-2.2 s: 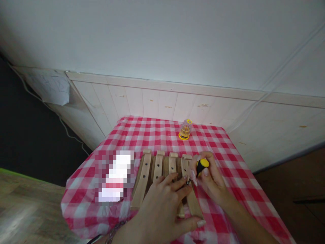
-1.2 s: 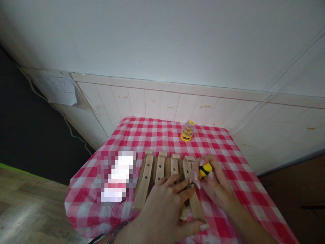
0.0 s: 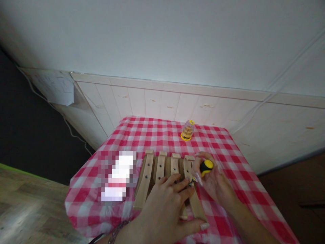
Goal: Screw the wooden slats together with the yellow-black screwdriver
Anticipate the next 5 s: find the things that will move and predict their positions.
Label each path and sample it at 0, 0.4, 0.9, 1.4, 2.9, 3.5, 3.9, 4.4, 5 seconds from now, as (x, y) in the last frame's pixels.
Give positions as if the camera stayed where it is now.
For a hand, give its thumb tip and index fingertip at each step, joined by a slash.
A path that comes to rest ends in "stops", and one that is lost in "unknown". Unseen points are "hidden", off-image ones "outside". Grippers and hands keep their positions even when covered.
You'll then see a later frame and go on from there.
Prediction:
right hand: (214, 162)/(198, 161) (211, 163)/(198, 168) (212, 167)/(201, 164) (211, 164)/(200, 167) (211, 160)/(198, 168) (207, 165)/(202, 160) (211, 159)/(199, 163) (212, 163)/(201, 163) (209, 169)/(199, 167)

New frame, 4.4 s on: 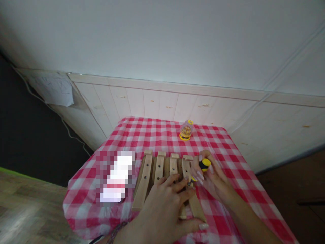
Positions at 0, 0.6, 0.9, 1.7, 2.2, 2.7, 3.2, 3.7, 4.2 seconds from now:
right hand: (210, 162)/(200, 162) (207, 168)/(197, 167) (210, 157)/(191, 159) (210, 158)/(194, 160) (207, 165)/(197, 167) (210, 158)/(199, 167) (207, 166)/(198, 165) (208, 161)/(197, 167) (207, 166)/(198, 164)

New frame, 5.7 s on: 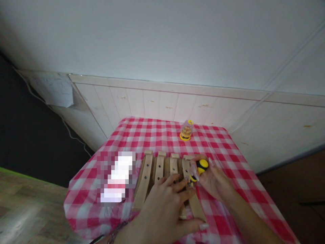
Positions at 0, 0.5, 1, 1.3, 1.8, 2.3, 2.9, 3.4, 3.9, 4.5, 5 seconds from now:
right hand: (209, 160)/(195, 164) (207, 168)/(198, 167) (207, 167)/(197, 169) (204, 171)/(201, 165) (207, 164)/(196, 168) (213, 158)/(193, 157) (206, 167)/(200, 166) (209, 163)/(199, 170) (213, 158)/(196, 158) (208, 165)/(200, 166) (210, 162)/(197, 161)

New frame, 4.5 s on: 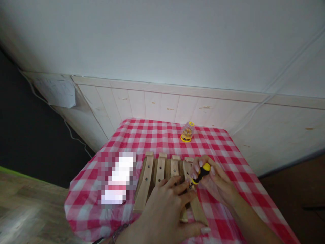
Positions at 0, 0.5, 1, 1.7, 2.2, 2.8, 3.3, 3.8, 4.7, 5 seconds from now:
right hand: (209, 167)/(201, 168) (211, 164)/(198, 163) (206, 170)/(198, 166) (206, 166)/(197, 168) (210, 161)/(194, 162) (207, 172)/(201, 168) (209, 171)/(199, 174) (213, 165)/(197, 173) (210, 165)/(198, 174) (208, 175)/(200, 173)

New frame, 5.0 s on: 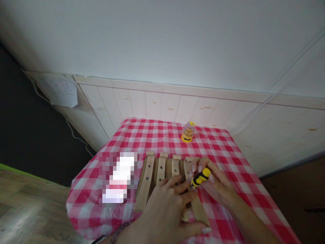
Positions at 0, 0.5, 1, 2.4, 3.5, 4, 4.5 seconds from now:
right hand: (209, 175)/(201, 173) (211, 163)/(196, 166) (208, 177)/(204, 173) (213, 160)/(198, 168) (214, 159)/(203, 167) (209, 169)/(201, 171) (211, 160)/(196, 169)

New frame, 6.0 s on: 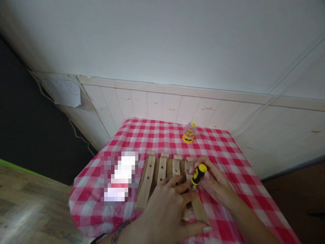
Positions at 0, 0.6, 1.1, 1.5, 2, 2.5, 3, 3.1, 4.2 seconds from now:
right hand: (205, 171)/(196, 170) (207, 163)/(194, 169) (206, 172)/(196, 169) (208, 173)/(197, 168) (207, 169)/(193, 172) (208, 176)/(196, 175) (207, 173)/(199, 170) (214, 168)/(196, 172) (212, 165)/(197, 176)

